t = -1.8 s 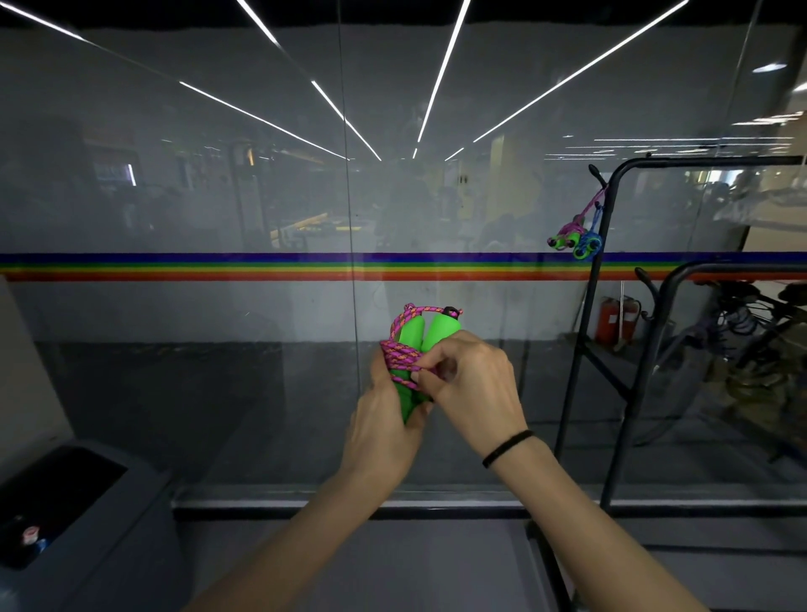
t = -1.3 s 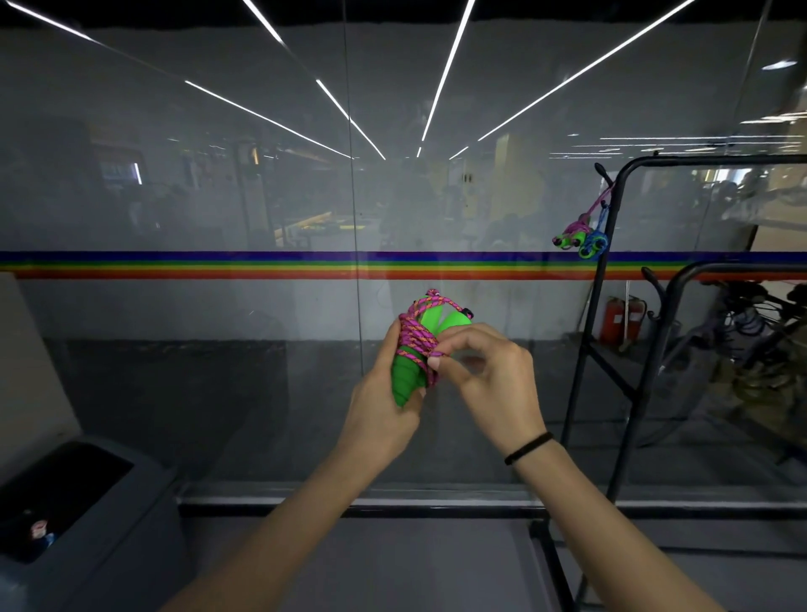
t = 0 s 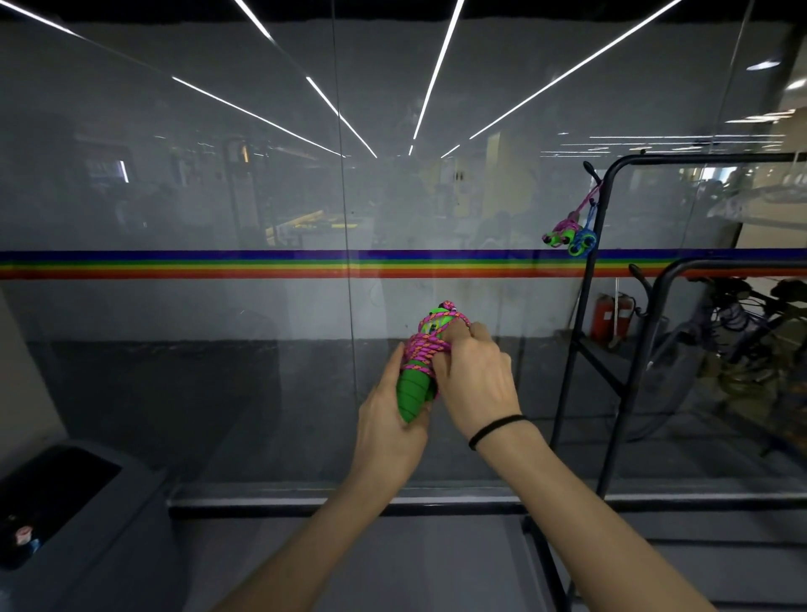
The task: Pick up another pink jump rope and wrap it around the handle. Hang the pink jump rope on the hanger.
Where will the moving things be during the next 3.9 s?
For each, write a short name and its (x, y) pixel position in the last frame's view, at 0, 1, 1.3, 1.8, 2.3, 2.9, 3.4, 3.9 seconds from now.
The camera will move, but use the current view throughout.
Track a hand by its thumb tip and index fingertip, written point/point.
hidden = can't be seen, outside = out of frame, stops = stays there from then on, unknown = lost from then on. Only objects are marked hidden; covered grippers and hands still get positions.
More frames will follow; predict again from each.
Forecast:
pink jump rope with green handles: (425, 356) (442, 356) (437, 371) (446, 391) (448, 397) (453, 418) (454, 440) (518, 437)
left hand: (431, 398)/(416, 337) (449, 402)/(430, 346) (443, 408)/(436, 380) (448, 411)/(475, 417) (458, 430)/(474, 430) (491, 419)/(479, 424) (489, 433)/(480, 444) (513, 397)/(515, 393)
right hand: (439, 343)/(446, 330) (461, 343)/(472, 337) (450, 360)/(460, 350) (465, 331)/(465, 323) (482, 324)/(490, 314) (456, 350)/(450, 345) (460, 373)/(453, 362) (528, 370)/(519, 359)

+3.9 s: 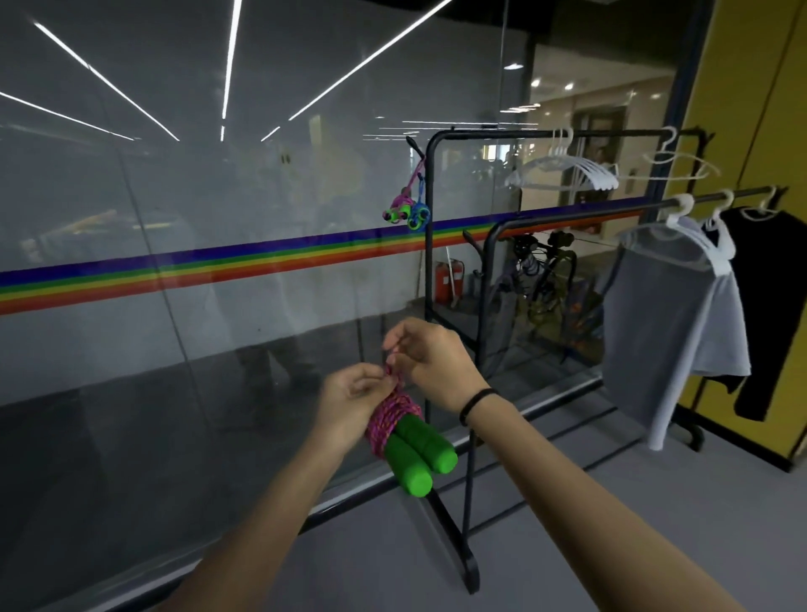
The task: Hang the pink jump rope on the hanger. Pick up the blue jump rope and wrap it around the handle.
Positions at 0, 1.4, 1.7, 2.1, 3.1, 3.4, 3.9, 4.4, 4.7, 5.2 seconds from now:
pink jump rope with green handles: (403, 433) (469, 300) (469, 302) (472, 303) hidden hidden hidden hidden hidden hidden
left hand: (389, 390)/(390, 387) (468, 280)/(470, 273) (474, 284)/(478, 277) (453, 282)/(460, 280) outside outside outside outside outside outside
right hand: (399, 358)/(388, 349) (485, 266)/(476, 268) (488, 271)/(481, 273) (477, 279)/(479, 274) outside outside outside outside outside outside

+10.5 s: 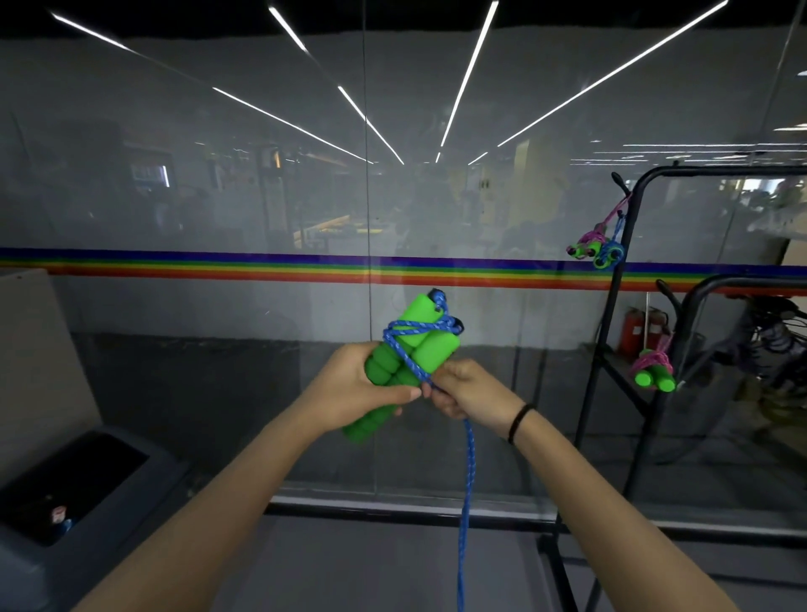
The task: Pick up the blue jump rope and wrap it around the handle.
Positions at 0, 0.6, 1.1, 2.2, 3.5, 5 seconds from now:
blue jump rope with green handles: (402, 358) (410, 411) (412, 402) (436, 451) (433, 407) (397, 356)
left hand: (420, 394)/(414, 374) (390, 420)/(399, 381) (413, 444)/(414, 415) (419, 482)/(417, 443) (424, 451)/(419, 391) (402, 369)/(387, 363)
right hand: (423, 371)/(429, 397) (404, 404)/(419, 397) (406, 382)/(413, 386) (405, 405)/(410, 400) (443, 397)/(447, 397) (442, 382)/(425, 390)

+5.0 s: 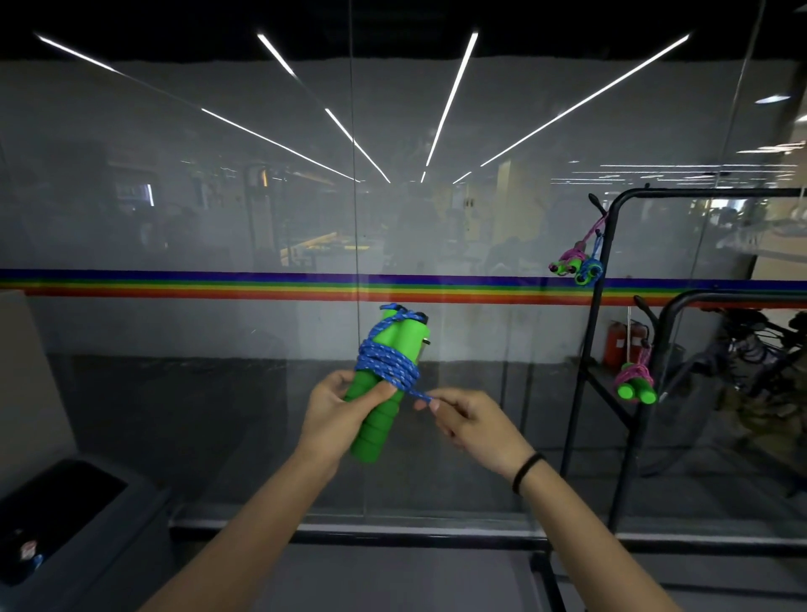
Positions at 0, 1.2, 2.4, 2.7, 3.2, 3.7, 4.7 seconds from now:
blue jump rope with green handles: (387, 375) (400, 383) (402, 388) (401, 387) (401, 388) (405, 415) (403, 424)
left hand: (392, 387)/(377, 382) (428, 413)/(389, 360) (417, 424)/(385, 365) (416, 423)/(385, 368) (416, 427)/(389, 380) (427, 443)/(393, 400) (422, 445)/(407, 424)
right hand: (431, 399)/(415, 408) (421, 365)/(405, 337) (410, 392)/(417, 377) (416, 387)/(419, 379) (425, 384)/(422, 370) (410, 400)/(409, 398) (412, 361)/(414, 349)

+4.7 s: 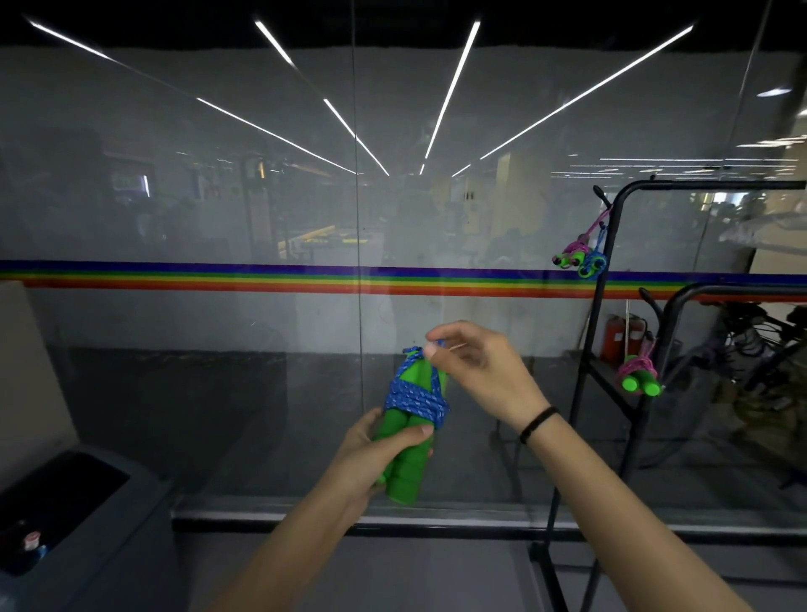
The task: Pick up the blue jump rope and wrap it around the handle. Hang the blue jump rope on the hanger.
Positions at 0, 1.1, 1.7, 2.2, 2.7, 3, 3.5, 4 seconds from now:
blue jump rope with green handles: (414, 414) (408, 463) (426, 472) (475, 446) (553, 381) (581, 354) (610, 327) (619, 346)
left hand: (433, 435)/(416, 415) (434, 493)/(432, 481) (450, 462)/(451, 463) (500, 412)/(489, 405) (568, 343)/(566, 336) (596, 313)/(596, 311) (641, 293)/(642, 290) (655, 328)/(660, 322)
right hand: (423, 351)/(425, 339) (396, 380)/(401, 368) (412, 374)/(422, 368) (475, 353)/(485, 351) (570, 316)/(580, 314) (608, 300)/(613, 299) (665, 288)/(665, 287) (665, 318)/(670, 317)

